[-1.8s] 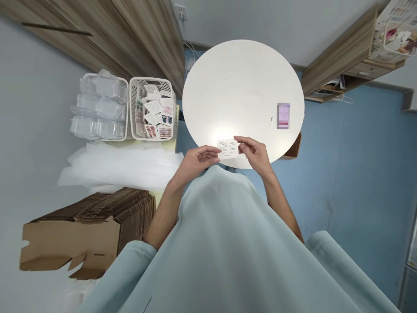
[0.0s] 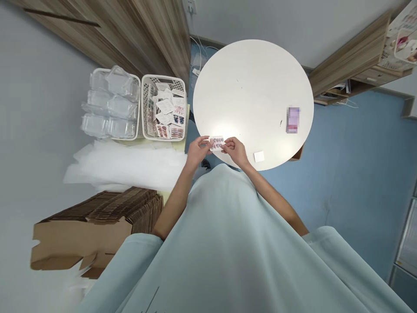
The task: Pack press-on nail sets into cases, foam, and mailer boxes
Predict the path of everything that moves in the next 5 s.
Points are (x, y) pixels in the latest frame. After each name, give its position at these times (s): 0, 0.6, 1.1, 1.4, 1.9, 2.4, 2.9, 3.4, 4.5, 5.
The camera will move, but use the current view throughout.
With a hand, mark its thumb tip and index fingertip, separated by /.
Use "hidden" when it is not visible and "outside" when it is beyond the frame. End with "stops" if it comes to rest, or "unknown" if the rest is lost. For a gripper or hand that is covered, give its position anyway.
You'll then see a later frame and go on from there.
small white square card: (259, 156) (257, 155) (256, 154) (224, 144) (162, 124) (158, 125) (164, 121) stops
clear hinged plastic case: hidden hidden hidden hidden hidden hidden (120, 105) (171, 124) (239, 145) (241, 152)
left hand: (215, 141)/(210, 137) (213, 151)/(206, 143) (224, 154)/(219, 147) (219, 150)/(217, 143) (134, 151)/(131, 145) (118, 113)/(95, 101) (133, 110)/(112, 100) (179, 133)/(154, 106) (246, 148)/(229, 132) (243, 151)/(241, 143)
right hand: (219, 143)/(225, 143) (246, 154)/(253, 147) (254, 158)/(261, 151) (222, 150)/(226, 140) (154, 131)/(159, 119) (137, 133)/(137, 122) (144, 132)/(150, 123) (180, 135)/(180, 116) (243, 149)/(240, 142) (241, 164)/(238, 141)

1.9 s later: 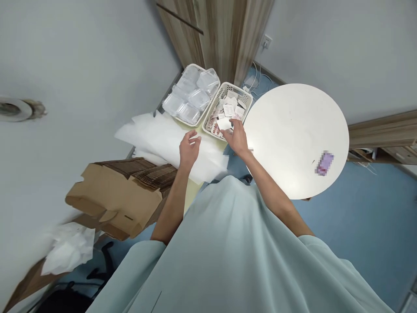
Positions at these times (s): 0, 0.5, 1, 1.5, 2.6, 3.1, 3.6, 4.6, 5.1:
clear hinged plastic case: hidden hidden (201, 98) (238, 128) (284, 167) (284, 174) (282, 176) (284, 174) (268, 164)
left hand: (200, 137)/(197, 131) (202, 104)/(189, 89) (210, 106)/(197, 92) (240, 138)/(234, 110) (292, 172)/(275, 152) (290, 174)/(283, 166) (288, 185)/(284, 164) (279, 180)/(282, 168) (268, 167)/(265, 158)
right hand: (221, 127)/(227, 120) (209, 124)/(212, 116) (216, 126)/(221, 121) (246, 140)/(251, 126) (291, 172)/(284, 165) (282, 184)/(287, 163) (278, 185)/(280, 166) (293, 172)/(287, 171) (283, 158)/(276, 156)

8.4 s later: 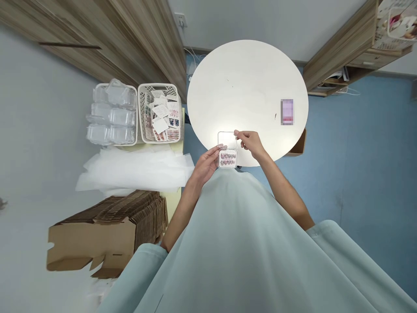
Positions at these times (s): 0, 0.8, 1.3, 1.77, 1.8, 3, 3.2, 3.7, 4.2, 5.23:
press-on nail set card: (227, 159) (224, 149) (224, 146) (224, 147) (223, 147) (214, 148) (212, 148) (206, 149) (206, 149) hidden
clear hinged plastic case: (227, 151) (224, 149) (224, 145) (224, 146) (223, 146) (214, 147) (212, 147) (206, 149) (206, 149) hidden
white foam wrap sheet: hidden hidden hidden hidden hidden hidden hidden (114, 172) (110, 174) (165, 143)
left hand: (221, 151)/(223, 146) (213, 139)/(219, 138) (216, 140)/(219, 134) (219, 148)/(217, 144) (220, 149)/(217, 145) (212, 152)/(209, 149) (202, 158)/(201, 153) (156, 179)/(146, 175) (147, 179)/(151, 177) (174, 149)/(164, 146)
right hand: (233, 129)/(236, 140) (230, 154)/(237, 152) (229, 151)/(232, 156) (228, 150)/(232, 156) (228, 150)/(232, 156) (219, 150)/(219, 152) (215, 154)/(215, 152) (166, 175)/(165, 174) (164, 178)/(164, 177) (197, 142)/(205, 144)

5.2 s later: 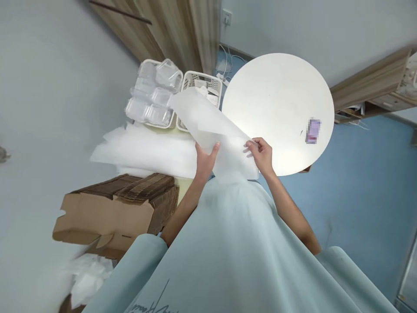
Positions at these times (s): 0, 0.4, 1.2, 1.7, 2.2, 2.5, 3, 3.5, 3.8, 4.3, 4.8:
press-on nail set card: hidden hidden (247, 146) (247, 147) (271, 157) (270, 157) (268, 158) hidden hidden hidden hidden
clear hinged plastic case: hidden hidden (247, 146) (247, 147) (271, 157) (270, 157) (268, 158) (267, 158) (267, 158) hidden hidden
white foam wrap sheet: (217, 135) (271, 137) (272, 136) (272, 140) (272, 139) (274, 139) (274, 137) (267, 138) stops
left hand: (219, 142)/(205, 136) (262, 151)/(255, 147) (238, 155)/(242, 144) (238, 152)/(241, 142) (261, 163)/(265, 153) (260, 162)/(263, 152) (260, 163)/(263, 152) (256, 156)/(256, 156) (254, 155)/(254, 157) (254, 155)/(253, 154) (263, 168)/(263, 158)
right hand: (247, 141)/(249, 144) (289, 143)/(284, 147) (282, 145)/(282, 149) (282, 153)/(282, 153) (283, 158)/(282, 156) (281, 161)/(280, 162) (270, 161)/(269, 163) (258, 161)/(257, 163) (269, 160)/(267, 161) (265, 159)/(265, 161) (265, 159)/(265, 162)

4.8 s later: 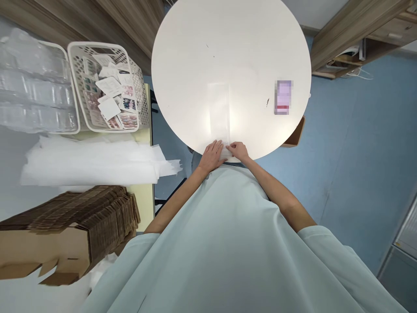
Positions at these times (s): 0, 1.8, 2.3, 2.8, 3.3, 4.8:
left hand: (225, 158)/(225, 145) (215, 139)/(208, 126) (219, 149)/(222, 135) (213, 140)/(213, 140) (214, 140)/(215, 126) (211, 130)/(207, 118)
right hand: (226, 146)/(228, 149) (228, 137)/(229, 133) (227, 144)/(221, 136) (227, 136)/(227, 134) (225, 132)/(219, 121) (222, 126)/(226, 126)

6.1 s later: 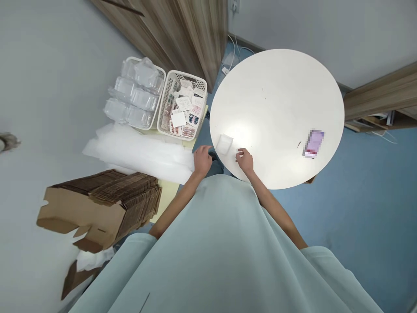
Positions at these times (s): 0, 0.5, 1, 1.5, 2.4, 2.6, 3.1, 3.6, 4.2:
flat cardboard mailer box: (81, 216) (81, 216) (90, 211) (95, 207) (52, 233) (79, 199) (240, 146) (259, 148) (258, 148)
left hand: (208, 155)/(212, 147) (182, 188)/(182, 178) (113, 224)/(111, 214) (112, 219)/(121, 216) (19, 299)/(22, 281) (81, 272)/(87, 259) (238, 181)/(251, 178) (251, 170)/(260, 169) (237, 168)/(244, 158)
right hand: (238, 155)/(237, 151) (225, 170)/(222, 163) (176, 195)/(173, 188) (132, 225)/(123, 216) (74, 247)/(97, 236) (70, 277)/(109, 244) (274, 177)/(272, 177) (277, 171)/(274, 173) (268, 156)/(275, 146)

